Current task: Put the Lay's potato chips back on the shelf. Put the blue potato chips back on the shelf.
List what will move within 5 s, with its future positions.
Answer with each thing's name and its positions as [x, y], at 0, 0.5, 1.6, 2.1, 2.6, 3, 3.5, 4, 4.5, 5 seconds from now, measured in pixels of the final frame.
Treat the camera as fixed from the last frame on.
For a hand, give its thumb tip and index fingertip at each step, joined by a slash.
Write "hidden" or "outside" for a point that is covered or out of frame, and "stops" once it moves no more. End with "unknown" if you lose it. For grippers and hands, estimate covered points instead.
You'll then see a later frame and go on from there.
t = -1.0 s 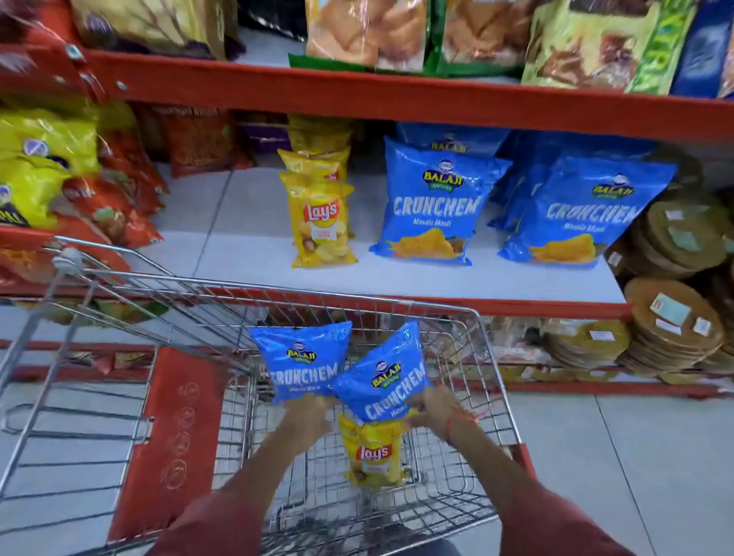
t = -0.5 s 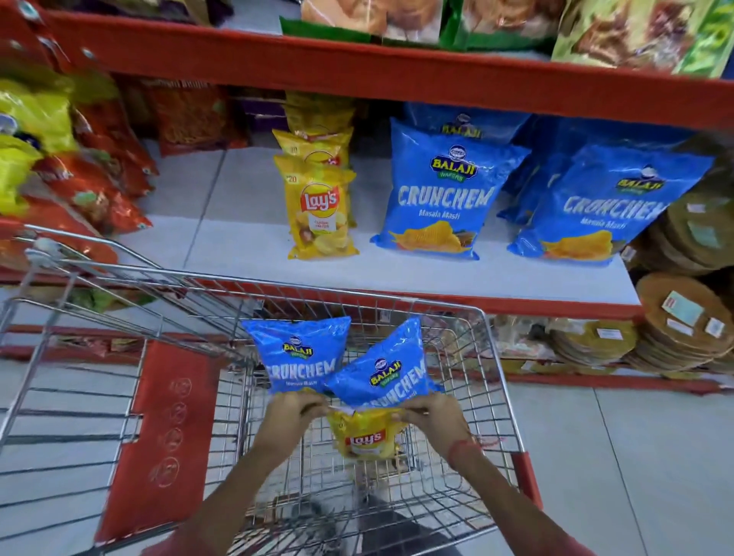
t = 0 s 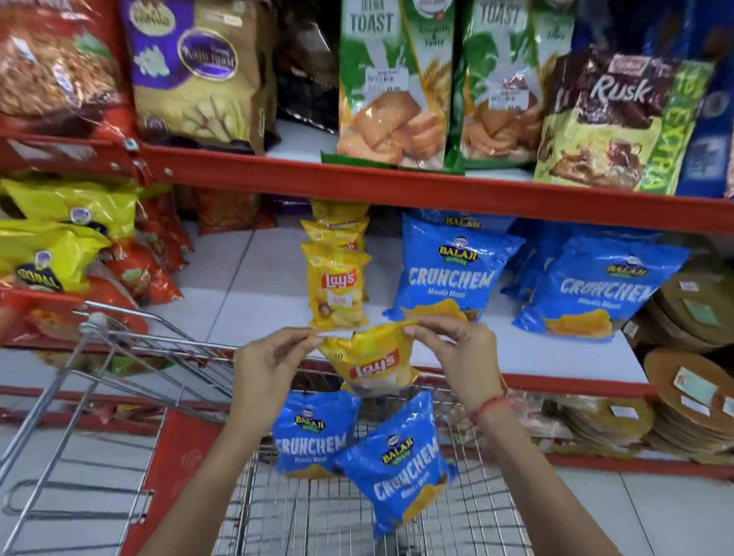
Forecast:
yellow Lay's chips bag: [372, 361] [378, 302] [370, 312] stops
blue Balaji Crunchem chips bag: [399, 464] [399, 464] [407, 462] [412, 480] [452, 411] [505, 319] [485, 314] stops
blue Balaji Crunchem chips bag: [312, 434] [312, 434] [312, 434] [312, 434] [312, 434] [312, 434] [312, 434] [315, 438] [338, 437] [483, 376]
left hand: [319, 344]/[322, 338] [333, 268]/[330, 265] [365, 464]/[350, 453] [362, 469]/[353, 485] [379, 374]/[386, 378] [438, 276]/[439, 278] [401, 298]/[396, 288] [261, 410]/[260, 407] [287, 411]/[277, 410] [441, 341]/[441, 332]
right hand: [408, 333]/[408, 327] [410, 258]/[408, 254] [417, 400]/[400, 382] [438, 420]/[428, 422] [499, 362]/[495, 352] [551, 270]/[545, 260] [489, 298]/[487, 288] [351, 408]/[360, 406] [389, 409]/[392, 403] [589, 338]/[584, 328]

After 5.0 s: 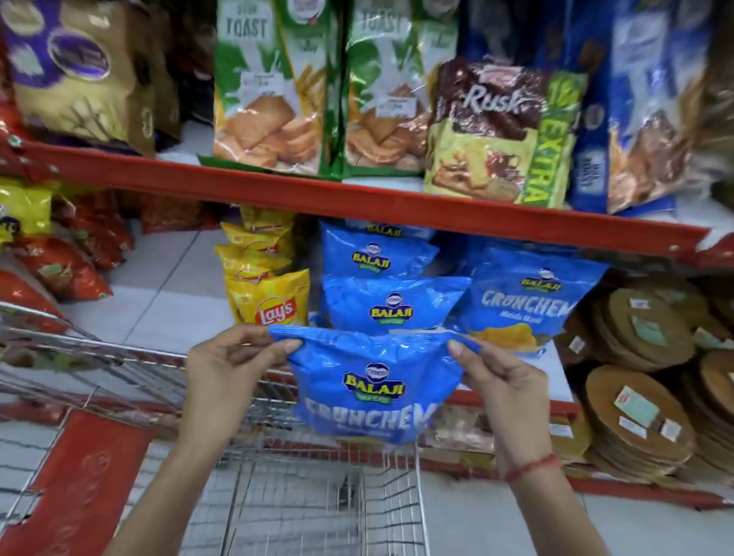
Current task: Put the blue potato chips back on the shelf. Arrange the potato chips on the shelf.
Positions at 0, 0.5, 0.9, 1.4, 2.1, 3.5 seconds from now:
yellow Lay's chips bag: [273, 307] [273, 307] [273, 307] [273, 307] [235, 317] [230, 313]
blue Balaji Crunchem chips bag: [392, 310] [392, 310] [392, 310] [392, 310] [392, 310] [357, 326]
blue Balaji Crunchem chips bag: [373, 386] [531, 343] [531, 347] [538, 347] stops
left hand: [295, 348]/[287, 339] [480, 304]/[468, 301] [486, 313]/[478, 304] [279, 288]/[274, 277] [201, 278]/[201, 277] [326, 267]/[319, 244]
right hand: [452, 351]/[452, 341] [626, 294]/[629, 293] [604, 296]/[630, 290] [339, 275]/[337, 268] [264, 286]/[263, 275] [423, 289]/[424, 269]

